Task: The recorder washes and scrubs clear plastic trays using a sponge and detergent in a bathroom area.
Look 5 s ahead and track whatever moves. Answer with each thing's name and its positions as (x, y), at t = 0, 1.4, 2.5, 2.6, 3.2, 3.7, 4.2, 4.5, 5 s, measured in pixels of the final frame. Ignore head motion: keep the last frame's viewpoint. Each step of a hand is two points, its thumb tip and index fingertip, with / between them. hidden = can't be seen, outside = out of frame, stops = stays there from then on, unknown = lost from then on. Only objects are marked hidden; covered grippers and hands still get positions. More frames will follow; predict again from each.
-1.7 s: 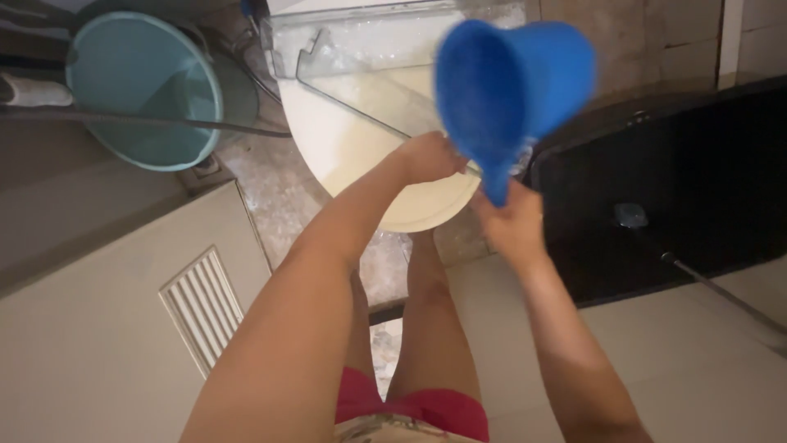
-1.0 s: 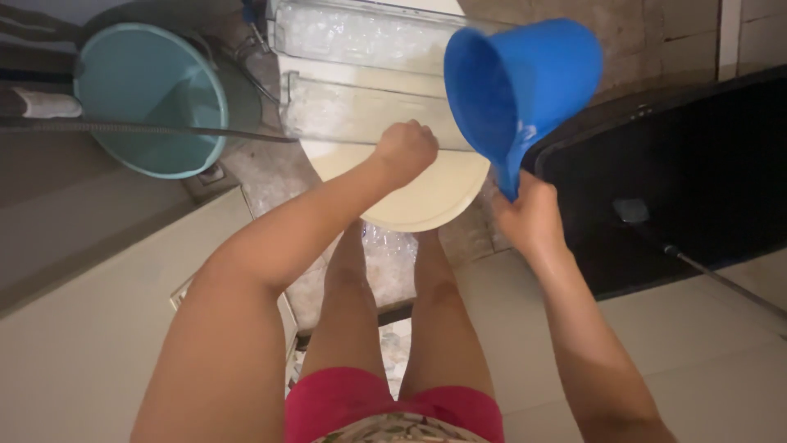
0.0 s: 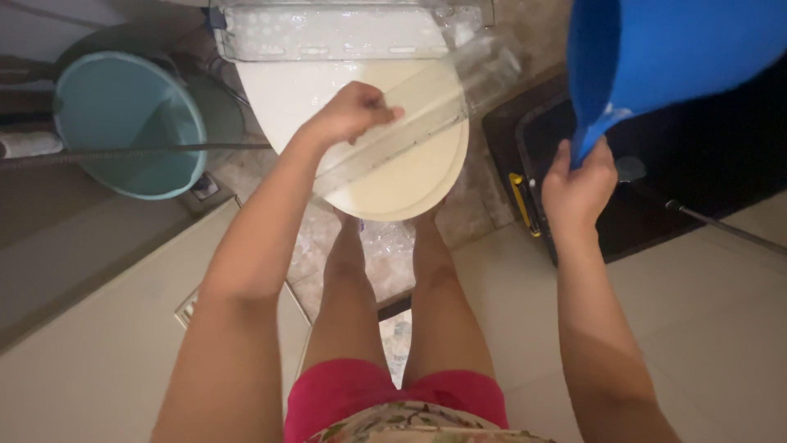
blue plastic water dipper: (658, 55) (554, 61) (545, 101) (557, 95) (748, 46) outside outside outside outside
long clear plastic tray: (406, 121) (362, 126) stops
long clear plastic tray: (350, 31) (348, 30) (420, 15) (409, 15) (415, 31) (376, 21) (399, 18) (368, 18) (359, 10)
left hand: (400, 113)/(378, 124) (374, 67)/(377, 58) (448, 71)/(451, 73) (451, 65)/(452, 68) (450, 74)/(450, 76) (440, 75)/(439, 77) (455, 72)/(472, 66) (404, 41)/(437, 3) (405, 13)/outside
right hand: (564, 144)/(576, 132) (523, 109)/(516, 119) (514, 121)/(509, 134) (531, 116)/(525, 128) (578, 88)/(582, 106) (504, 26)/(500, 31) (461, 57)/(467, 66) (545, 58)/(550, 68) (550, 88)/(556, 103)

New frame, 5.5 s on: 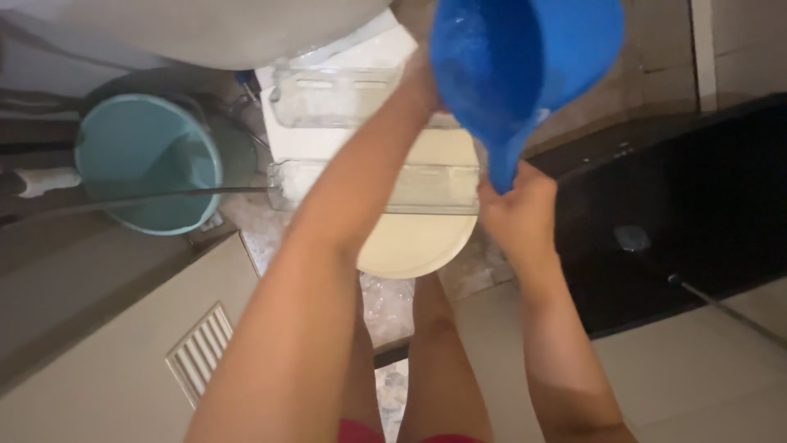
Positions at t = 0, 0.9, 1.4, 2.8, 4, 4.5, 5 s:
blue plastic water dipper: (519, 64) (455, 43) (416, 34) (565, 220) (590, 202) (703, 220) outside
long clear plastic tray: (387, 188) (387, 188) (387, 188) (387, 188) (400, 186) (405, 195) (445, 168)
long clear plastic tray: (375, 98) (398, 91) (397, 104) (388, 132) (415, 130) (405, 117) (447, 80)
left hand: (478, 89)/(455, 77) (476, 98)/(473, 95) (492, 104)/(493, 96) (444, 170)/(448, 143) (500, 184)/(479, 164) (483, 169)/(459, 132) (443, 144)/(458, 115)
right hand: (486, 175)/(489, 174) (445, 150)/(457, 136) (423, 137)/(432, 125) (530, 235)/(531, 229) (566, 227)/(556, 233) (627, 313)/(617, 331) (564, 263)/(575, 282)

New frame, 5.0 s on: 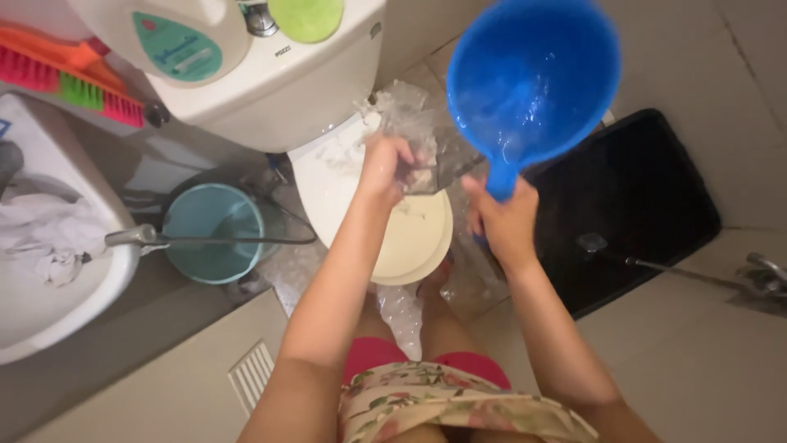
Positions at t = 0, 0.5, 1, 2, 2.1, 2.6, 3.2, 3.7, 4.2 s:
blue plastic water dipper: (531, 84) (507, 63) (478, 80) (496, 88) (540, 87) (577, 126) (518, 162) (500, 178) (545, 202)
long clear plastic tray: (412, 166) (408, 146) (413, 131) (423, 155) (416, 160) (361, 182) (363, 189) stops
long clear plastic tray: (403, 123) (406, 101) (403, 89) (409, 104) (393, 107) (361, 145) (358, 168) (352, 169) (369, 167)
left hand: (408, 153)/(414, 140) (401, 143)/(409, 133) (430, 103)/(432, 95) (415, 106)/(419, 106) (409, 100)/(404, 108) (427, 164)/(414, 165) (449, 202)/(442, 199) (440, 199)/(434, 192) (432, 199)/(428, 195)
right hand: (465, 183)/(475, 194) (448, 102)/(459, 100) (481, 134)/(491, 143) (524, 148)/(541, 150) (541, 142)/(559, 141) (555, 195)/(562, 196) (509, 219)/(514, 224) (487, 223)/(489, 227) (519, 224)/(521, 228)

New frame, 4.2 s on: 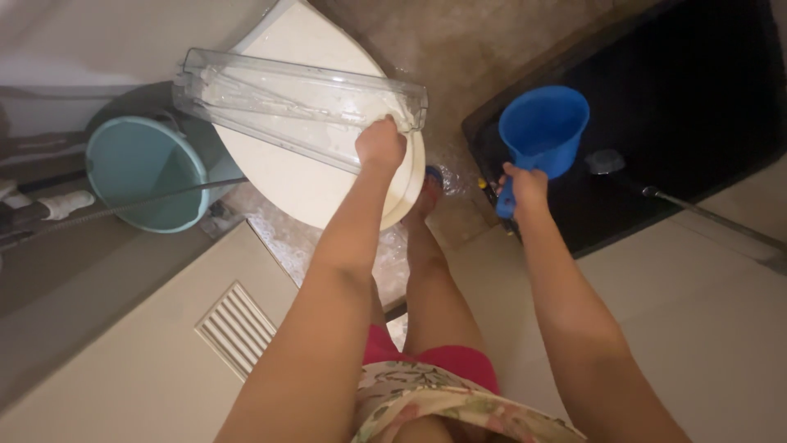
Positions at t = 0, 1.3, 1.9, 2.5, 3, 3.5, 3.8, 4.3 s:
blue plastic water dipper: (542, 133) (505, 108) outside (519, 56) (542, 154) (535, 180) (532, 174) (548, 165)
round lime-green sponge: hidden hidden outside outside (369, 66) (453, 106) (462, 122) (455, 138)
left hand: (393, 132)/(390, 124) (343, 106)/(341, 105) outside outside (367, 49)/(374, 44) (443, 108)/(439, 88) (450, 117)/(447, 104) (443, 142)/(445, 128)
right hand: (504, 163)/(507, 168) (475, 152)/(477, 155) (397, 61)/(401, 71) (464, 117)/(465, 123) (511, 170)/(506, 176) (509, 206)/(508, 208) (512, 199)/(508, 205) (518, 193)/(514, 199)

